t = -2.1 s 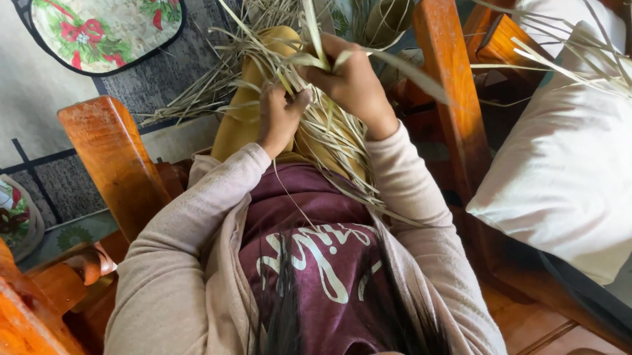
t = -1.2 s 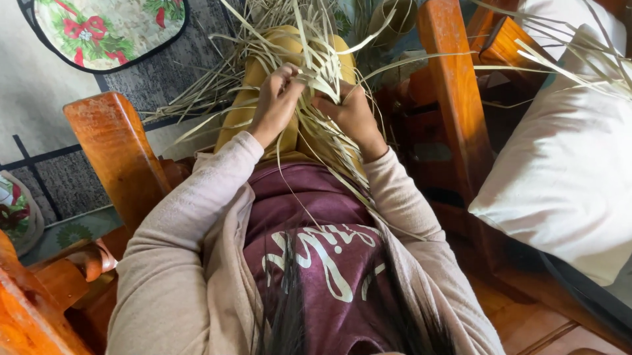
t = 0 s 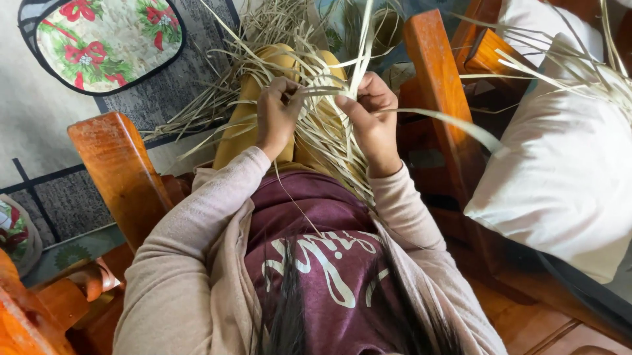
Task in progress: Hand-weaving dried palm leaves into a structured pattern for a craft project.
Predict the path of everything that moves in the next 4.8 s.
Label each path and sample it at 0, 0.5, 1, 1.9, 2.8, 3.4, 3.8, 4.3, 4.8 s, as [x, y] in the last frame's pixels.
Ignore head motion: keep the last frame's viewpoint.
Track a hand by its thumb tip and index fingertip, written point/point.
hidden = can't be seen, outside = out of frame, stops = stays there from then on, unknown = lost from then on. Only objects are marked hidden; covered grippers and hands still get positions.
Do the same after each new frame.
partly woven palm leaf piece: [316, 97] [311, 94] [312, 98] [305, 84] [303, 86] [308, 91] [305, 92] [302, 91] [298, 93]
left hand: [304, 90]/[301, 96] [307, 95]/[299, 102] [318, 94]/[306, 113] [196, 13]/[220, 24] [276, 96]/[280, 98] [286, 90]/[265, 69] [335, 148]/[345, 130] [211, 36]/[212, 37] [279, 89]/[278, 56]
right hand: [332, 95]/[343, 91] [305, 108]/[314, 104] [321, 81]/[312, 78] [372, 107]/[370, 105] [310, 78]/[321, 34] [325, 115]/[341, 73] [316, 122]/[341, 77] [323, 128]/[348, 84] [324, 126]/[344, 87]

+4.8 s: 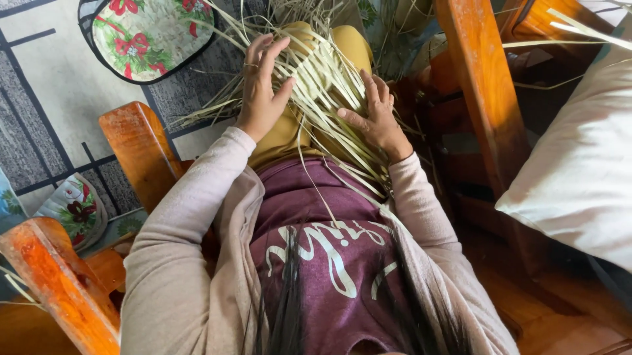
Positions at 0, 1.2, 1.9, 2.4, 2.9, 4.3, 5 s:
partly woven palm leaf piece: [311, 79] [332, 77] [337, 79] [328, 77] [330, 77] [343, 77] [342, 90]
long single palm leaf strip: hidden hidden hidden hidden hidden outside [355, 62]
left hand: [292, 75]/[286, 41] [329, 47]/[335, 35] [347, 42]/[351, 27] [321, 50]/[325, 37] [326, 57]/[334, 43] [356, 42]/[364, 27] [364, 70]/[374, 36]
right hand: [339, 113]/[363, 70] [351, 122]/[381, 73] outside outside outside outside [357, 52]/[360, 45]

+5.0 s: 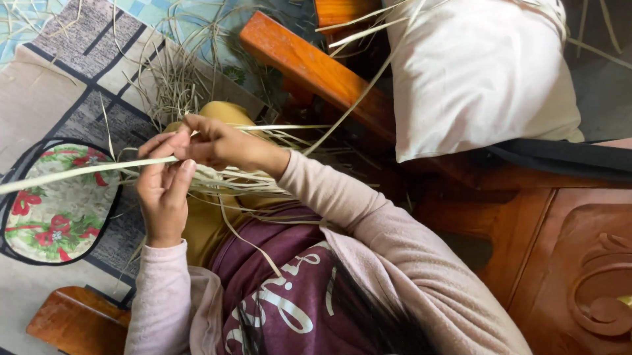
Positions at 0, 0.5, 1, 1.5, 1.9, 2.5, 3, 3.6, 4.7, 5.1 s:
partly woven palm leaf piece: [207, 172] [192, 162] stops
long single palm leaf strip: [183, 158] [182, 162] [167, 174] [79, 165] [183, 224] [170, 206] [138, 243] [112, 223] [105, 220] [101, 215]
left hand: [193, 159]/[182, 132] [171, 161]/[180, 151] [97, 242]/[113, 255] [98, 248]/[109, 253] [185, 226]/[176, 237] [119, 301]/[127, 308] [77, 255]/[97, 243] [47, 197]/[50, 195] [16, 209]/outside [5, 212]/outside
right hand: [177, 151]/[178, 144] [194, 161]/[185, 163] [201, 108]/[203, 127] [143, 133]/[102, 113] [186, 230]/[189, 229] [253, 69]/[249, 76] [148, 216]/[139, 208] [227, 254]/[214, 255] [259, 222]/[248, 227] [266, 199]/[256, 205]

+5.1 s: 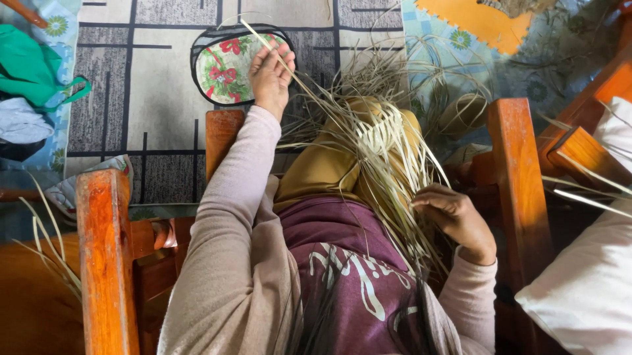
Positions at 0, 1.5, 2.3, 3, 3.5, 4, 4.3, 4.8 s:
partly woven palm leaf piece: [381, 136] [380, 138] [384, 148] [389, 154] [378, 156] [377, 153] [383, 148] [383, 151]
long single palm leaf strip: [321, 106] [379, 123] hidden hidden hidden hidden hidden hidden
left hand: [276, 51]/[274, 42] [372, 127]/[369, 122] [380, 137]/[379, 133] [379, 141]/[378, 140] [377, 138]/[378, 135] [382, 134]/[382, 134] stops
right hand: [418, 210]/[410, 206] [387, 120]/[397, 118] [393, 134]/[407, 130] [400, 119]/[404, 127] [384, 135]/[387, 134] [381, 152]/[383, 140] [411, 129]/[408, 132] [395, 146]/[400, 152]

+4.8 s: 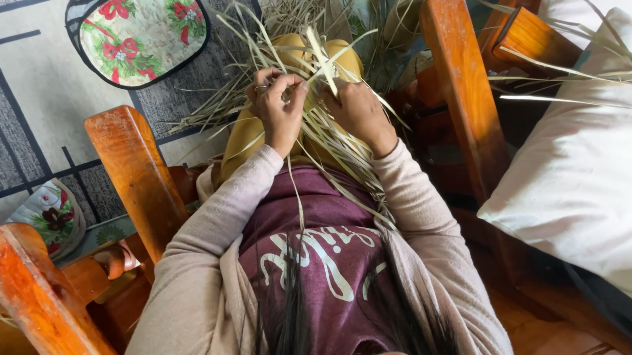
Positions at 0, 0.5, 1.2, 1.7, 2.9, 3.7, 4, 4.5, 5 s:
partly woven palm leaf piece: [315, 101] [319, 101] [326, 78] [321, 72] [337, 64] [330, 68] [332, 72] [335, 70] [343, 69]
left hand: [305, 83]/[299, 86] [314, 82]/[311, 83] [325, 67]/[321, 70] [310, 64]/[306, 61] [334, 64]/[329, 66] [323, 59]/[322, 59] [332, 58]/[326, 55] [335, 58]/[327, 62] [345, 60]/[322, 78]
right hand: [322, 95]/[331, 100] [324, 83]/[325, 89] [308, 49]/[323, 56] [329, 63]/[336, 62] [335, 43]/[337, 49] [333, 52]/[340, 54] [332, 63]/[340, 63] [344, 64]/[349, 63] [343, 42]/[345, 43]

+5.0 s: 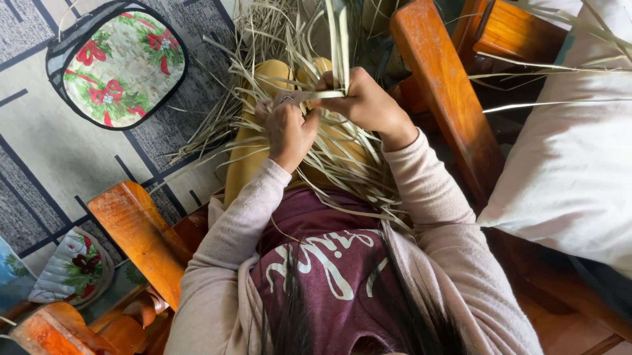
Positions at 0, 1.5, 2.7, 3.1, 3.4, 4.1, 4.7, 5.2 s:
left hand: [322, 103]/[303, 123] [304, 97]/[301, 102] [318, 97]/[307, 90] [305, 96]/[304, 94] [310, 96]/[309, 95] [308, 97]/[309, 97] [319, 85]/[310, 93] [316, 79]/[309, 80]
right hand: [314, 102]/[316, 103] [319, 108]/[331, 104] [328, 85]/[315, 78] [312, 96]/[323, 89] [322, 99]/[330, 92] [319, 105]/[323, 99] [329, 133]/[330, 99] [477, 79]/[582, 7]

